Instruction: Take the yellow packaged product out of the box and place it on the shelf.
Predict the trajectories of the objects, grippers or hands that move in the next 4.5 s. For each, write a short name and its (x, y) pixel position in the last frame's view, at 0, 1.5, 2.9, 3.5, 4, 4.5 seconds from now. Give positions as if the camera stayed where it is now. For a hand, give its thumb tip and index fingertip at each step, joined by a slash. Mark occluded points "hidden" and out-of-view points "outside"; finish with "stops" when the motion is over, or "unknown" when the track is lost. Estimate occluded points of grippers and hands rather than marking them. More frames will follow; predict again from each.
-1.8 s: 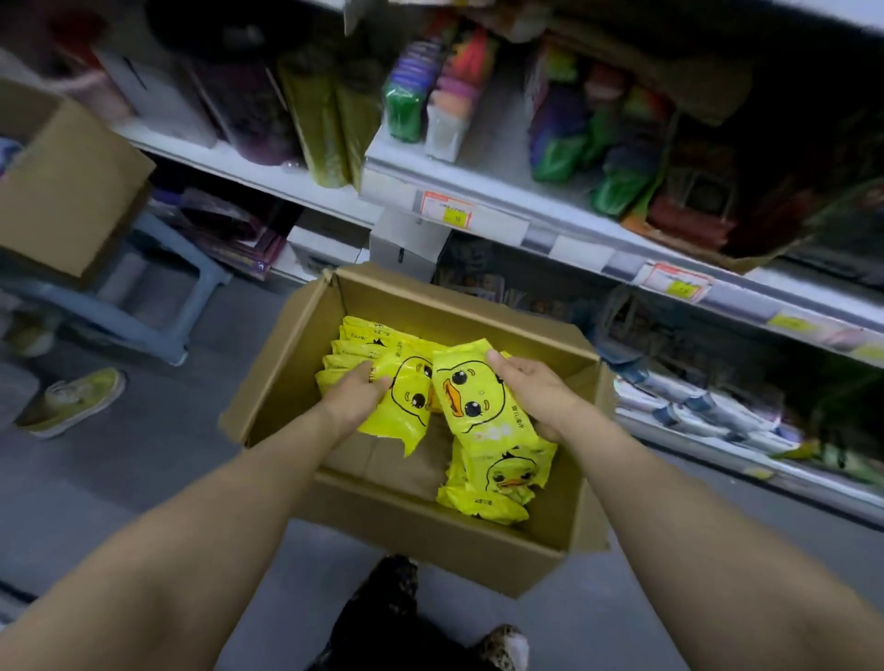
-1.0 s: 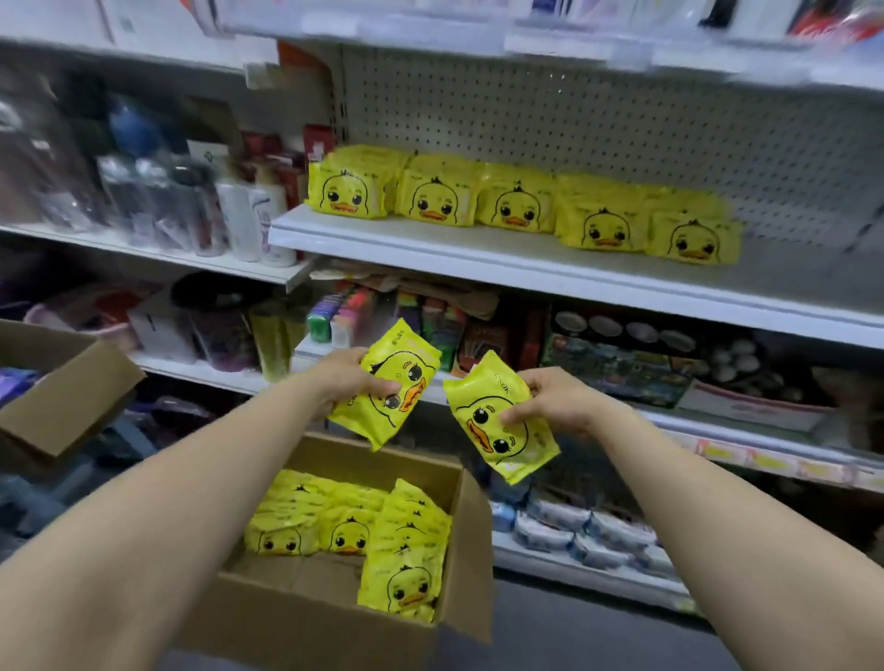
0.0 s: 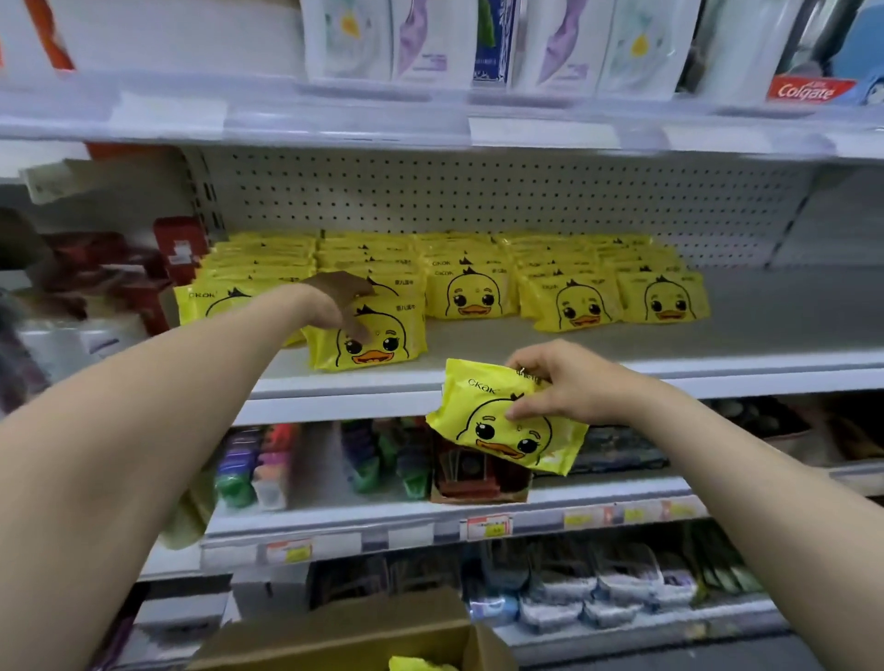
yellow duck wipes pack: (508, 418) (623, 562) (544, 392) (480, 295) (474, 301) (477, 305)
left hand: (376, 339)/(368, 285) (587, 514)/(578, 495) (529, 398)/(502, 369) (473, 293)/(460, 264) (466, 296)/(448, 263) (479, 336)/(443, 294)
right hand: (502, 417)/(499, 394) (694, 524)/(683, 503) (558, 375)/(561, 359) (499, 298)/(499, 261) (489, 300)/(496, 262) (515, 339)/(513, 281)

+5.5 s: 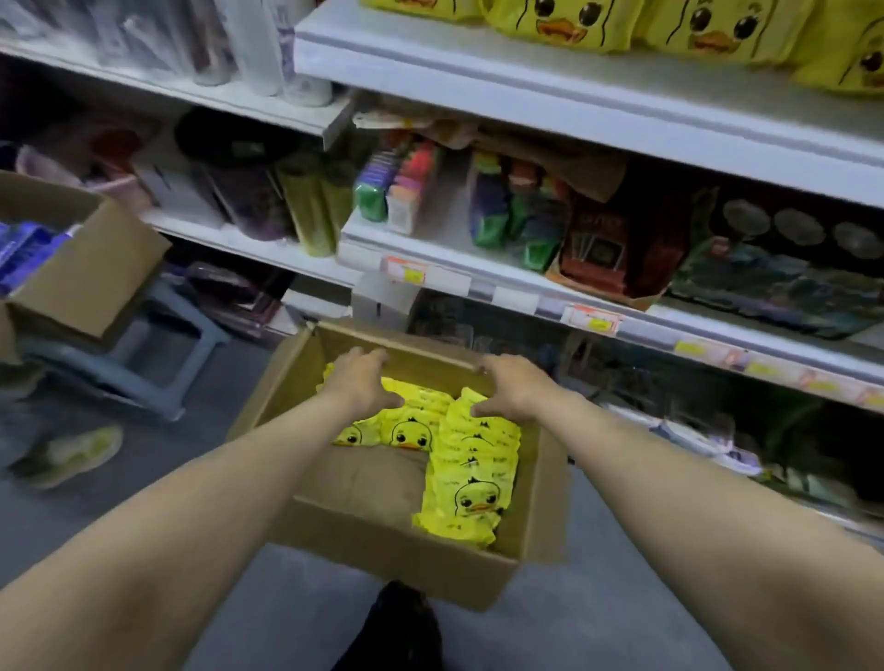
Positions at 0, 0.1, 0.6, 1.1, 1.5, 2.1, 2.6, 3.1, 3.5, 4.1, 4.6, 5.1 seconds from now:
yellow duck wipes pack: (352, 430) (352, 430) (352, 430) (352, 430) (348, 455) (418, 410) (696, 401) outside outside outside outside outside
yellow duck wipes pack: (412, 430) (412, 430) (412, 430) (412, 430) (402, 435) (487, 407) (821, 469) outside outside outside outside outside
left hand: (405, 400)/(385, 363) (385, 413)/(370, 381) (336, 433)/(334, 409) (337, 437)/(338, 410) (334, 456)/(334, 443) (427, 416)/(411, 408) (689, 428)/(679, 398) outside outside outside outside outside
right hand: (466, 411)/(476, 369) (451, 420)/(462, 386) (411, 427)/(422, 406) (410, 426)/(420, 408) (406, 419)/(413, 421) (478, 393)/(500, 384) (841, 499)/(840, 482) outside outside outside outside outside

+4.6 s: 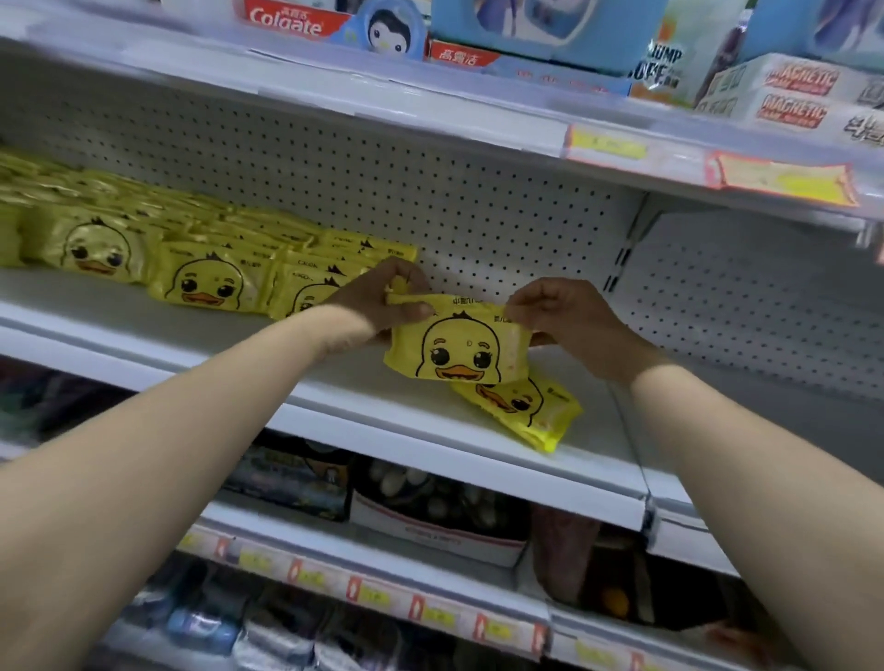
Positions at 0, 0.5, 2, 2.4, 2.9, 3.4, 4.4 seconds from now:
yellow duck wipes pack: (457, 340) (442, 329) (463, 273) (460, 285) (456, 284) (457, 281) (459, 271)
yellow duck wipes pack: (522, 404) (522, 404) (517, 367) (517, 367) (511, 363) (510, 363) (503, 371)
left hand: (433, 311)/(426, 291) (415, 290)/(413, 287) (459, 270)/(454, 247) (455, 283)/(460, 255) (451, 284)/(454, 260) (454, 281)/(461, 246) (486, 335)/(479, 333)
right hand: (509, 314)/(510, 311) (492, 307)/(496, 309) (520, 375)/(532, 356) (518, 373)/(528, 352) (515, 370)/(522, 348) (515, 370)/(520, 346) (550, 354)/(551, 353)

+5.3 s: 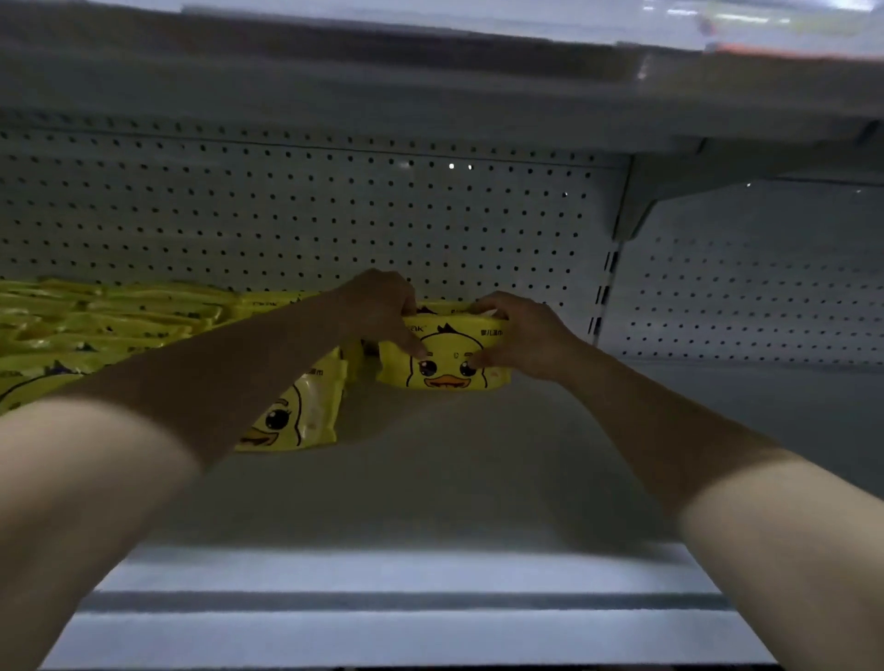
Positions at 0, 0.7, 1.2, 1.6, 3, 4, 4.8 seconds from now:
yellow duck wipes pack: (445, 353) (427, 335) (394, 335) stops
left hand: (429, 356)/(411, 317) (413, 340)/(393, 307) (412, 317)/(387, 273) (202, 488)/(158, 410) outside outside outside
right hand: (466, 367)/(469, 312) (444, 348)/(467, 304) (454, 334)/(476, 287) (339, 499)/(396, 384) outside outside outside

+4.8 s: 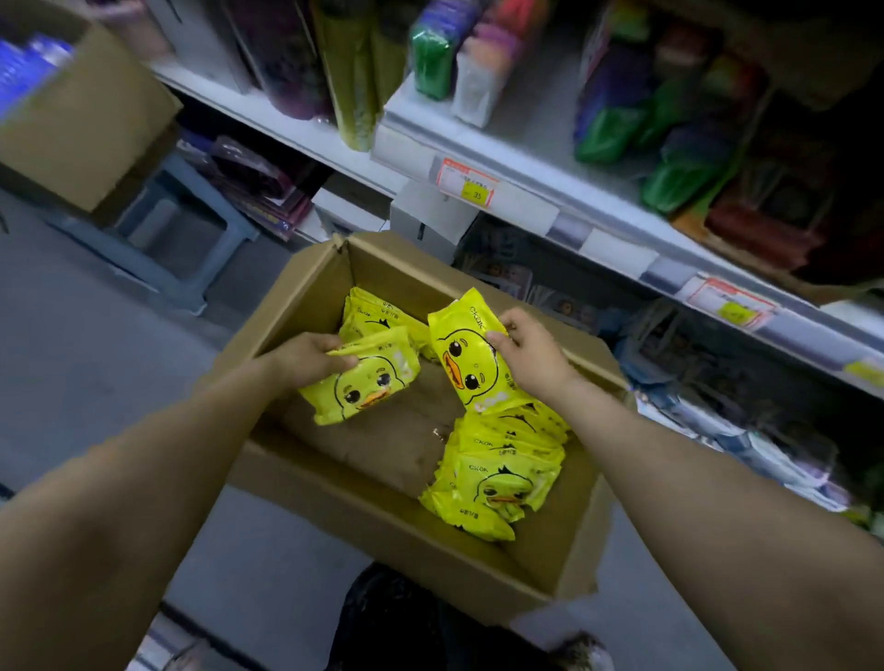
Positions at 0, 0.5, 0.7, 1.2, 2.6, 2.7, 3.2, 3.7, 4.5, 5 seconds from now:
yellow duck wipes pack: (365, 376) (430, 371) (455, 368) (756, 409) hidden hidden hidden hidden hidden hidden
yellow duck wipes pack: (472, 351) (550, 369) (589, 385) (879, 418) hidden hidden outside outside stops
left hand: (358, 363)/(354, 366) (428, 350)/(416, 354) (458, 341)/(445, 348) (767, 398)/(704, 375) unknown
right hand: (483, 333)/(491, 338) (569, 341)/(570, 326) (608, 359)/(601, 351) outside unknown

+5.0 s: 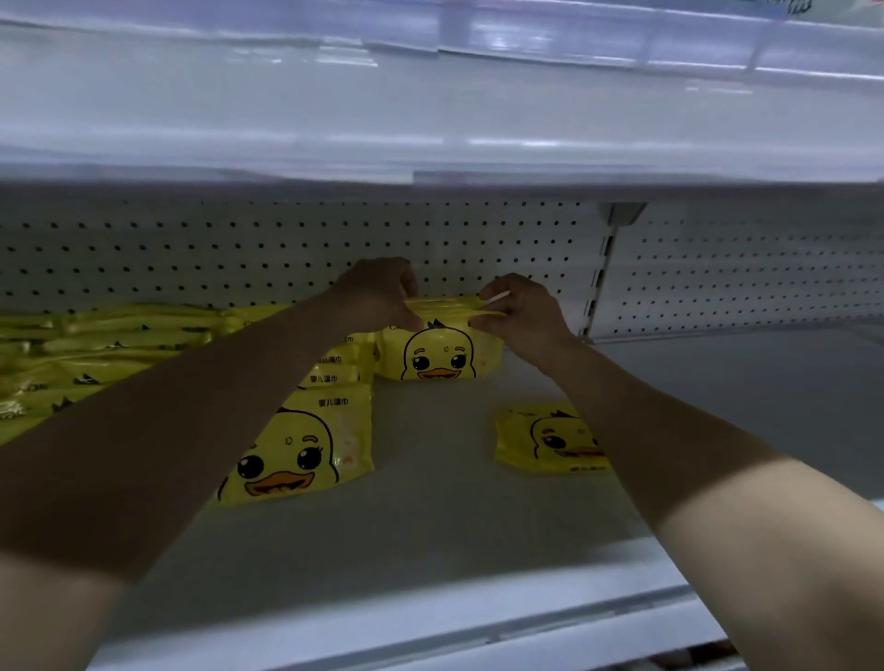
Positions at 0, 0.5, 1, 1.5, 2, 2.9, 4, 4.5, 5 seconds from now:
yellow duck wipes pack: (552, 439) (552, 439) (571, 438) (615, 486) (593, 473) (444, 367) (503, 449) hidden hidden
left hand: (421, 331)/(413, 297) (497, 337)/(484, 316) (551, 398)/(547, 387) (581, 427)/(559, 434) (583, 469)/(558, 431) (431, 360)/(395, 323) outside unknown
right hand: (471, 322)/(484, 301) (535, 346)/(543, 335) (628, 429)/(623, 399) (663, 435)/(672, 444) (626, 481)/(624, 423) (460, 370)/(491, 322) outside unknown

